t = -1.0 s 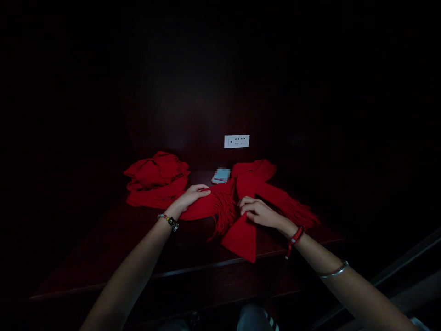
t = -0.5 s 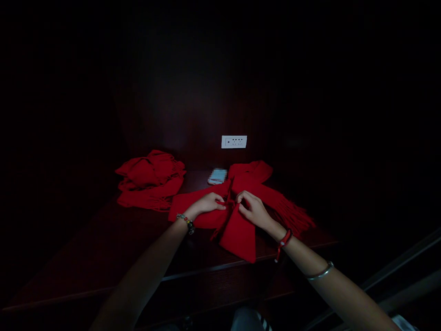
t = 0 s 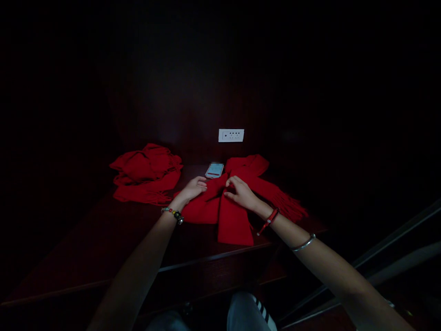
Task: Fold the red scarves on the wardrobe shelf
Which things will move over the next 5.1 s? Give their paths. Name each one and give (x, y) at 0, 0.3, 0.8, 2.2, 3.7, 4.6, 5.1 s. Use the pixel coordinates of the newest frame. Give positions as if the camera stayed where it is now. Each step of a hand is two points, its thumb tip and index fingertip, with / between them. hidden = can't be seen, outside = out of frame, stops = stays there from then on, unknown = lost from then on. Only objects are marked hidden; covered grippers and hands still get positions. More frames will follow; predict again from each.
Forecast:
left hand: (210, 190)/(210, 183) (228, 201)/(224, 197) (226, 201)/(224, 188) (196, 182)/(197, 171) (184, 192)/(183, 181) (187, 193)/(180, 174) unknown
right hand: (229, 191)/(229, 188) (250, 206)/(248, 202) (235, 207)/(235, 204) (252, 216)/(246, 205) (226, 175)/(227, 175) (229, 176)/(229, 175) (232, 175)/(231, 173)

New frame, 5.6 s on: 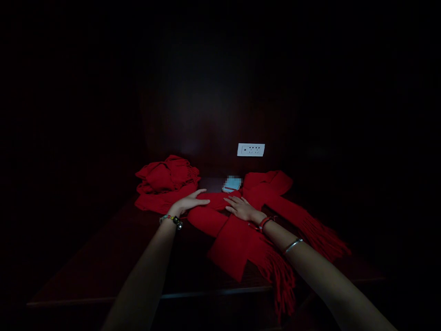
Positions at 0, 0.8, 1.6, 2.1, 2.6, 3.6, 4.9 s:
red fringed scarf: (234, 230) (233, 232) (238, 229) (246, 233) (246, 237) (236, 234) (233, 237)
left hand: (208, 201)/(206, 190) (199, 208)/(200, 194) (238, 217)/(237, 205) (239, 218)/(235, 207) (225, 239)/(226, 223) (219, 210)/(218, 200) (228, 238)/(232, 222)
right hand: (226, 208)/(224, 199) (230, 228)/(224, 209) (259, 242)/(257, 228) (271, 247)/(272, 235) (290, 255)/(281, 236) (243, 221)/(237, 210) (228, 206)/(232, 195)

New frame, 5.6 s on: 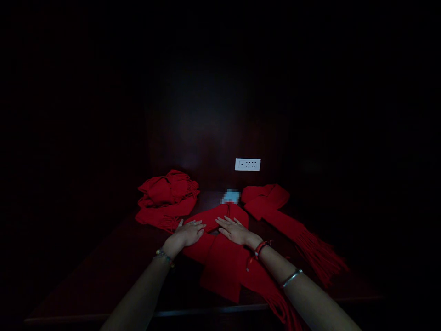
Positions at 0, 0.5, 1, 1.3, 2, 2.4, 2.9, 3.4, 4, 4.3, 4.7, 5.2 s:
red fringed scarf: (226, 250) (226, 251) (227, 253) (227, 255) (226, 255) (226, 251) (216, 241) stops
left hand: (204, 231)/(208, 228) (198, 230)/(203, 231) (200, 232)/(196, 238) (203, 232)/(204, 223) (197, 225)/(196, 213) (218, 258)/(227, 242) (209, 246)/(217, 233) stops
right hand: (219, 230)/(214, 221) (221, 233)/(212, 225) (221, 233)/(213, 226) (221, 228)/(216, 216) (252, 283)/(248, 247) (279, 265)/(265, 258) (269, 280)/(264, 282) (267, 284)/(256, 282) (289, 274)/(277, 275) (279, 282)/(271, 284) (274, 268)/(264, 267) (311, 275)/(309, 282)

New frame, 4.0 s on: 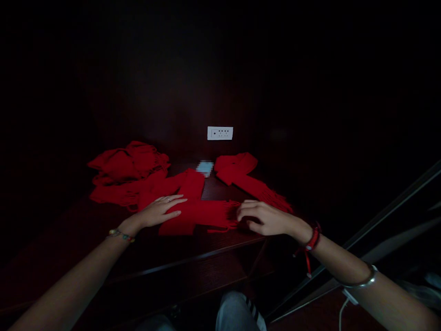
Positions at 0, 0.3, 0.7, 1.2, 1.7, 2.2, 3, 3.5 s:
right hand: (248, 224)/(238, 226) (240, 232)/(235, 234) (236, 222)/(229, 222) (265, 221)/(263, 227) (241, 221)/(237, 223) (229, 208)/(225, 207) (228, 221)/(225, 223) (242, 208)/(236, 210)

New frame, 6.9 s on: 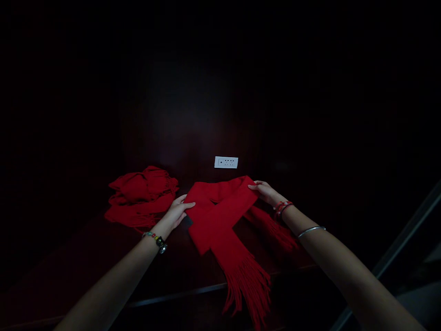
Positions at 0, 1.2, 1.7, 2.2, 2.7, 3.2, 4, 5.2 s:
red fringed scarf: (219, 221) (239, 206) (238, 205) (240, 203) (242, 201) (246, 200) (245, 202) (241, 199)
left hand: (196, 204)/(196, 196) (224, 190)/(222, 189) unknown
right hand: (247, 187)/(250, 186) (256, 187)/(256, 185) (255, 182)/(254, 181) (253, 186)/(253, 184) (252, 213)/(252, 210) (267, 204)/(265, 201) (264, 223)/(258, 214) (256, 220)/(253, 219)

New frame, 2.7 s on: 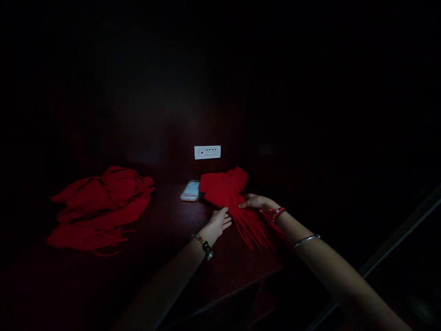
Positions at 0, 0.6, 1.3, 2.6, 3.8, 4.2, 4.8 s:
left hand: (227, 208)/(225, 208) (243, 206)/(246, 209) (246, 228)/(249, 229) (209, 195)/(207, 196) (214, 185)/(208, 177) (220, 189)/(216, 184) (221, 181)/(215, 175)
right hand: (238, 208)/(238, 205) (254, 196)/(251, 192) (251, 218)/(244, 208) (243, 215)/(239, 214) (249, 218)/(239, 213) (245, 220)/(244, 216) (226, 187)/(229, 182)

